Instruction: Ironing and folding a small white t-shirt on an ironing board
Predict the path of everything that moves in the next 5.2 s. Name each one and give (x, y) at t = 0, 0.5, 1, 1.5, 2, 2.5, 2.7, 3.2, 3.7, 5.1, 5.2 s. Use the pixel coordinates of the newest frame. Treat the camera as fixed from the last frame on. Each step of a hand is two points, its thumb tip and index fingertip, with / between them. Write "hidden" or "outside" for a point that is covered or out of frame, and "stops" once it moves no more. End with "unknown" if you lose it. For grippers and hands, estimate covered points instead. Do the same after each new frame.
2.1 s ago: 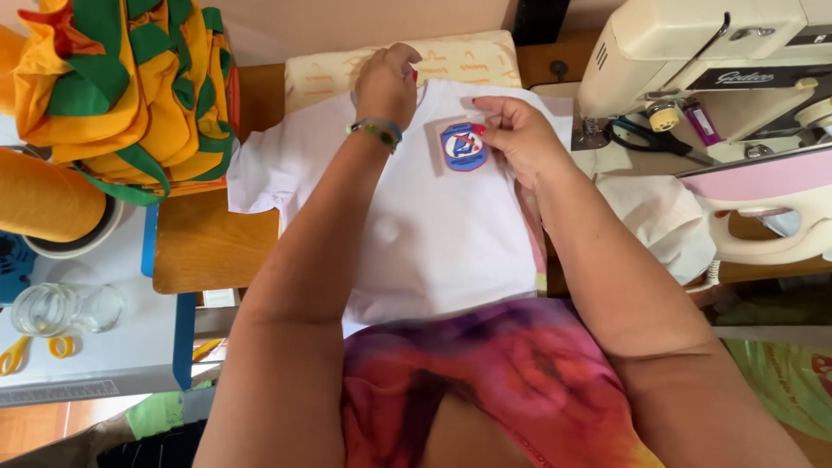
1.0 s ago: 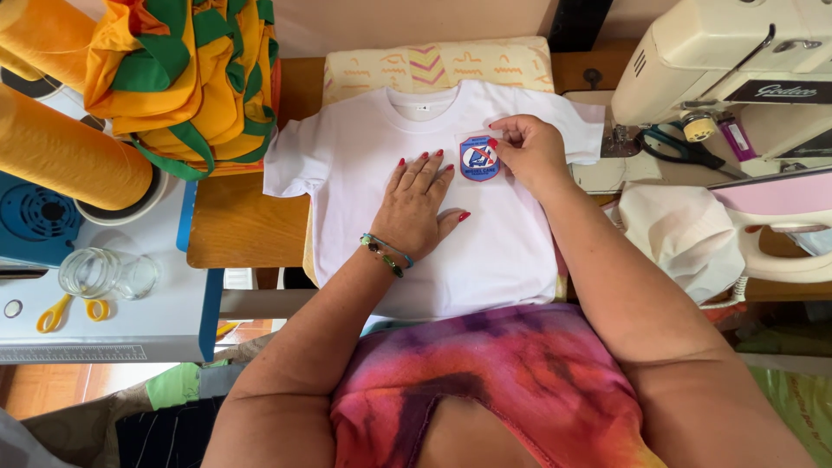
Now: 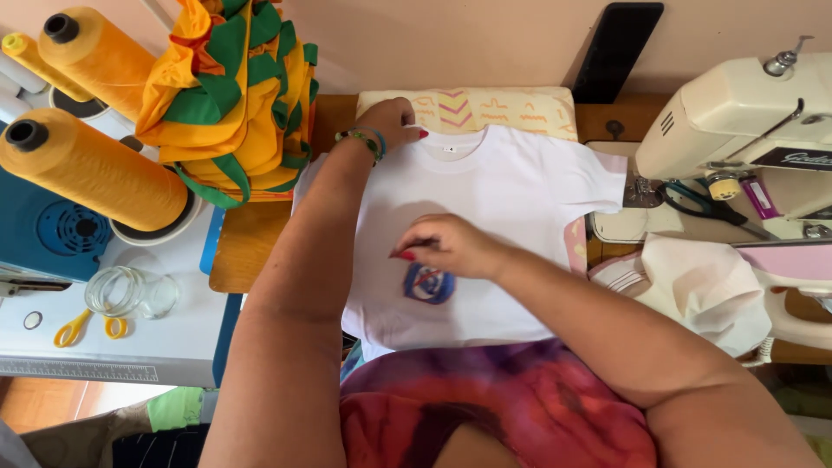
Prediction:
small white t-shirt: (458, 227) (459, 223) (455, 220) (457, 225) (462, 228) (460, 230) (456, 232) (449, 243) (445, 238) (455, 238) (455, 238)
blue emblem patch: (428, 282) (418, 290) (418, 287) (420, 290) (515, 169) (516, 159) (526, 158) (574, 228) (581, 234) (508, 211) (509, 209)
left hand: (422, 136)/(412, 127) (424, 117)/(415, 117) (412, 129)/(404, 125) (424, 121)/(401, 116) (419, 117)/(391, 118) (406, 123)/(384, 124) (406, 126)/(379, 107) (532, 218)/(523, 169) (545, 234)/(538, 186) (492, 260)/(485, 225) (483, 256)/(474, 219)
right hand: (404, 254)/(395, 250) (391, 264)/(386, 261) (394, 262)/(387, 258) (395, 265)/(389, 259) (508, 132)/(512, 120) (503, 127)/(510, 119) (508, 115)/(516, 108) (578, 190)/(595, 175) (586, 194)/(598, 194) (524, 196)/(519, 181) (523, 193)/(519, 180)

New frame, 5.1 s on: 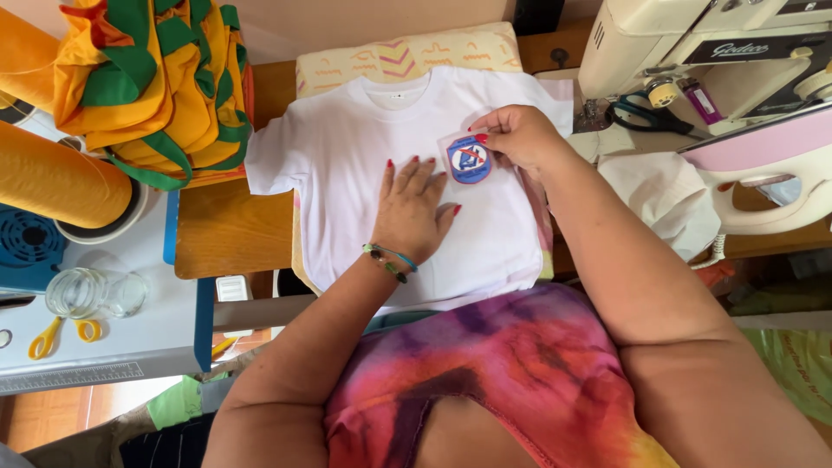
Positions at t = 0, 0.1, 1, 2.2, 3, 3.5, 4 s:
white cloth with red striped border: (660, 202) (660, 202) (660, 202) (660, 202) (660, 202) (660, 202) (644, 198)
right hand: (480, 140)/(474, 126) (479, 138)/(474, 125) (479, 136)/(478, 129) (489, 240)/(483, 191) (488, 243)/(484, 193) (499, 235)/(496, 191) (614, 240)/(612, 221)

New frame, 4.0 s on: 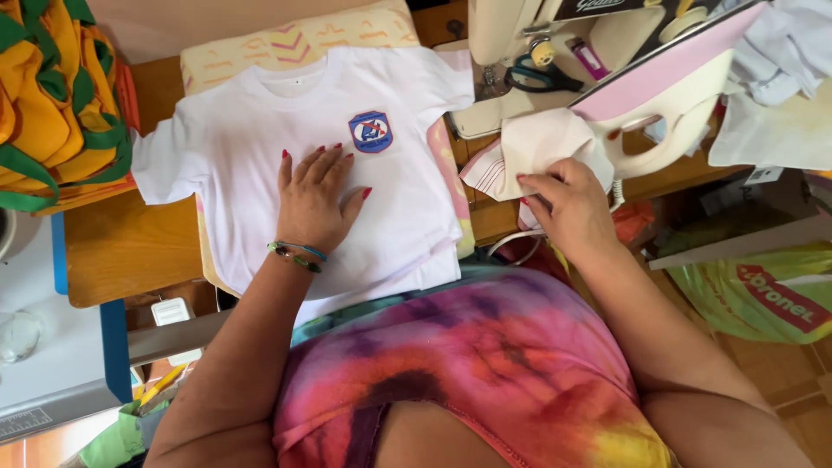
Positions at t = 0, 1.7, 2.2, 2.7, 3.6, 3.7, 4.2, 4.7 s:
white cloth with red striped border: (543, 153) (453, 170) (320, 73) (235, 11) (298, 131) stops
pink and white iron: (663, 97) (663, 97) (663, 97) (663, 97) (663, 97) (663, 97) (663, 97) (630, 121)
left hand: (367, 192)/(349, 156) (245, 190)/(182, 91) unknown
right hand: (528, 199)/(522, 181) (677, 40)/outside unknown

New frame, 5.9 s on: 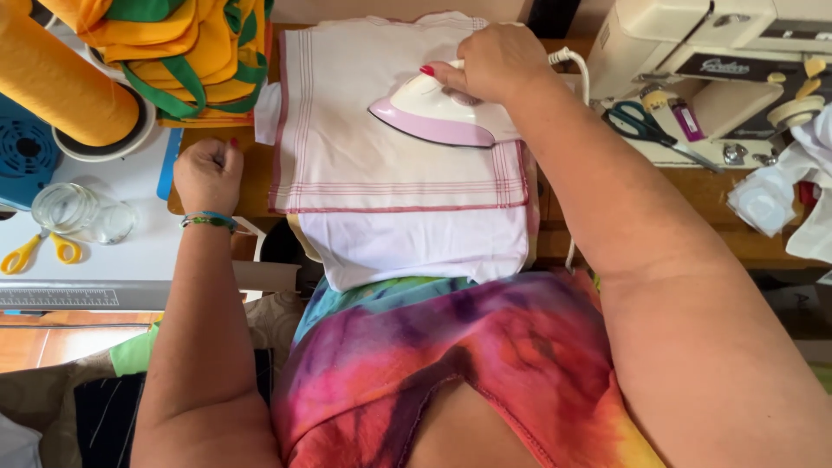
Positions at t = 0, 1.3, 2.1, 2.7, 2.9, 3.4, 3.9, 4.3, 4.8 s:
pink and white iron: (449, 110) (459, 125) (450, 124) (454, 124) (457, 139) (446, 125) (448, 152) (448, 130) (446, 143)
right hand: (427, 69)/(475, 80) (431, 77)/(481, 90) (428, 68)/(480, 82) (436, 82)/(480, 87) (440, 100)/(478, 96) (430, 83)/(478, 86) (433, 107)/(486, 117) (429, 87)/(480, 94) (431, 102)/(479, 110)

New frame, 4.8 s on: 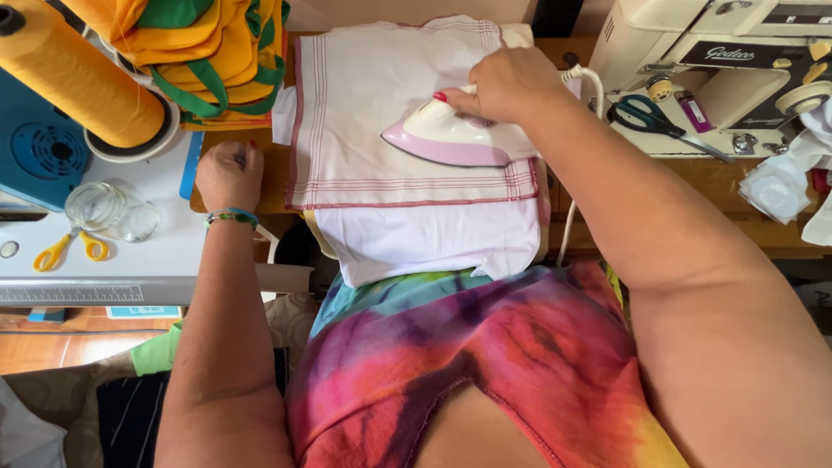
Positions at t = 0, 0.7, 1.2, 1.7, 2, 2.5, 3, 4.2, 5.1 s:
pink and white iron: (460, 131) (460, 111) (460, 115) (463, 117) (462, 122) (465, 127) (463, 127) (450, 138) (456, 137)
right hand: (443, 97)/(489, 104) (435, 72)/(487, 83) (438, 78)/(485, 83) (440, 83)/(489, 89) (441, 89)/(487, 93) (446, 93)/(491, 98) (444, 92)/(485, 93) (431, 106)/(477, 100) (435, 101)/(483, 104)

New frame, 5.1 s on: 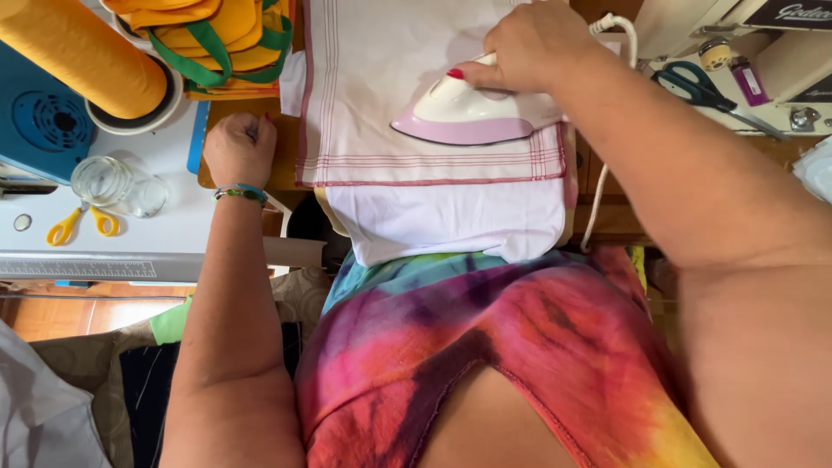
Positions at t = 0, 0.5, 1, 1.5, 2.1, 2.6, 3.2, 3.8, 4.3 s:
pink and white iron: (477, 109) (487, 97) (481, 90) (477, 90) (475, 117) (485, 104) (475, 82) (467, 111) (476, 93)
right hand: (456, 69)/(509, 72) (466, 56)/(510, 55) (460, 49)/(507, 49) (456, 50)/(514, 45) (457, 74)/(493, 65) (470, 62)/(524, 74) (455, 40)/(508, 53) (444, 67)/(494, 70) (457, 48)/(506, 57)

